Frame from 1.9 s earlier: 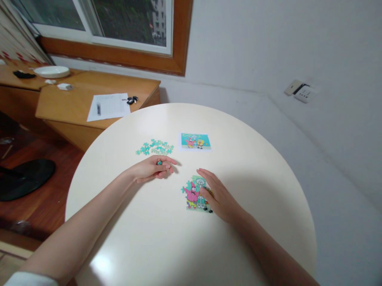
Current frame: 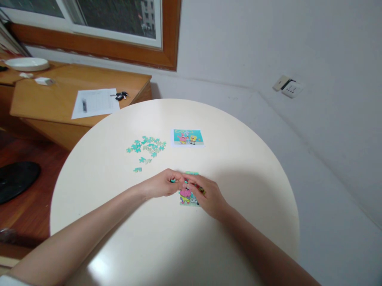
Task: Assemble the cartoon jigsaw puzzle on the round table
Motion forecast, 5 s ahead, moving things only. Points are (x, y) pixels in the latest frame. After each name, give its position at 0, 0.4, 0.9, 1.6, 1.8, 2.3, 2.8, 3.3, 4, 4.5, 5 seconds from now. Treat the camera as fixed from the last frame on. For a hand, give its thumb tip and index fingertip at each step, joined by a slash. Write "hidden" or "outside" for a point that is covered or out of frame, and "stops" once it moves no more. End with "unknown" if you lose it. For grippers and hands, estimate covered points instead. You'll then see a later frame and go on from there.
turquoise jigsaw piece: (186, 182) (188, 174) (204, 173) (206, 174) (207, 173) (207, 173) (209, 179) (209, 182) (210, 188) stops
left hand: (194, 186)/(180, 192) (185, 178)/(179, 186) (186, 190)/(187, 181) (176, 188)/(180, 175) (177, 187)/(180, 176) (176, 185)/(176, 182) stops
right hand: (187, 185)/(179, 177) (197, 179)/(190, 179) (206, 172)/(205, 173) (206, 171)/(204, 169) (207, 170)/(205, 168) (208, 170)/(204, 168) (210, 175)/(209, 177) (210, 178)/(208, 180) (211, 186)/(211, 189) stops

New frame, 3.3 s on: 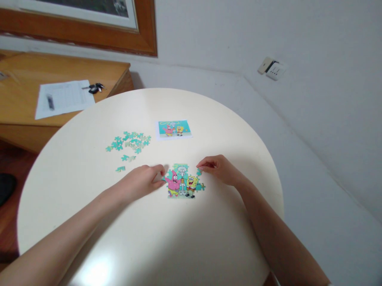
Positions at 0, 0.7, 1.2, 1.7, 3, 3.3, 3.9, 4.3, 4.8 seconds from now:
partly assembled cartoon jigsaw: (182, 182) (182, 182) (182, 182) (182, 182) (182, 182) (181, 178) (181, 174) stops
turquoise jigsaw piece: (199, 172) (200, 178) (199, 178) (199, 178) (200, 180) (198, 171) (197, 169) stops
right hand: (199, 168)/(197, 171) (199, 176)/(200, 179) (199, 177)/(200, 180) (199, 177)/(199, 179) (201, 193)/(190, 171) (199, 183)/(192, 170) (198, 179)/(193, 168) (200, 178)/(198, 168) (200, 177)/(198, 168)

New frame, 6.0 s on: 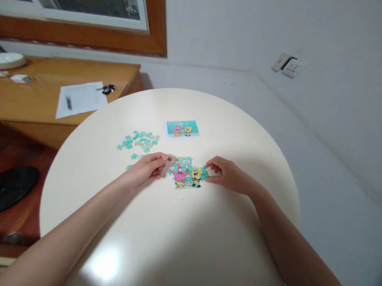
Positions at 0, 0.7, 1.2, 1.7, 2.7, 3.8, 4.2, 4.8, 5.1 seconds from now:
turquoise jigsaw piece: hidden (163, 163) (153, 162) (156, 164) (153, 166) (161, 162) (165, 167) (167, 175) (168, 178)
left hand: (168, 157)/(171, 163) (164, 167)/(173, 158) (156, 150)/(160, 154) (158, 165)/(168, 151) (158, 163)/(161, 153) (162, 164)/(170, 159) (170, 165)/(171, 162) (172, 171)/(168, 174) (173, 176)/(173, 177)

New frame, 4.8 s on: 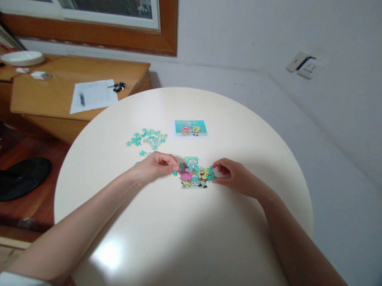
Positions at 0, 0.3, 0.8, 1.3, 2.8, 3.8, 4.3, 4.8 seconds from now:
left hand: (180, 169)/(176, 172) (180, 175)/(181, 176) (180, 172)/(180, 175) (181, 176)/(179, 178) (179, 175)/(177, 177) (178, 174)/(175, 179) (177, 177)/(178, 182) (175, 175)/(176, 180)

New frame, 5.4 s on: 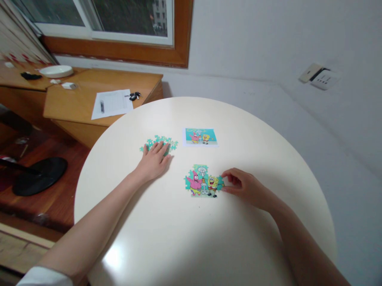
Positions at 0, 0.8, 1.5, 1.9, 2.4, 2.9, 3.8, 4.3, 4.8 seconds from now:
left hand: (168, 155)/(168, 145) (161, 149)/(157, 139) (163, 154)/(166, 151) (172, 158)/(174, 156) (173, 159)/(174, 154) (173, 164)/(177, 161) (176, 162)/(175, 164) (174, 158)/(182, 156) (174, 155)/(179, 153)

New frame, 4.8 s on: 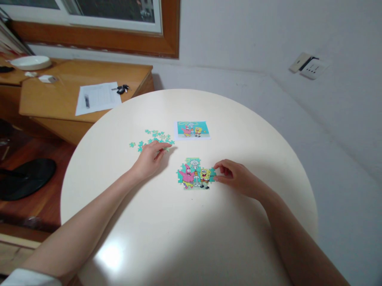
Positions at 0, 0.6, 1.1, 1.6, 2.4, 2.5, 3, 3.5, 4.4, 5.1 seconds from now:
pale green jigsaw piece: hidden (169, 155) (170, 156) (171, 156) (172, 159) (174, 162) (180, 170) (180, 174) (181, 179) (182, 186)
left hand: (165, 149)/(171, 147) (169, 153)/(165, 154) (169, 153)/(172, 155) (170, 152)/(171, 153) (171, 155)/(174, 157) (173, 158)/(175, 161) (179, 172)/(180, 172) (178, 173)/(179, 173) (180, 180)/(177, 180) (178, 185)/(177, 188)

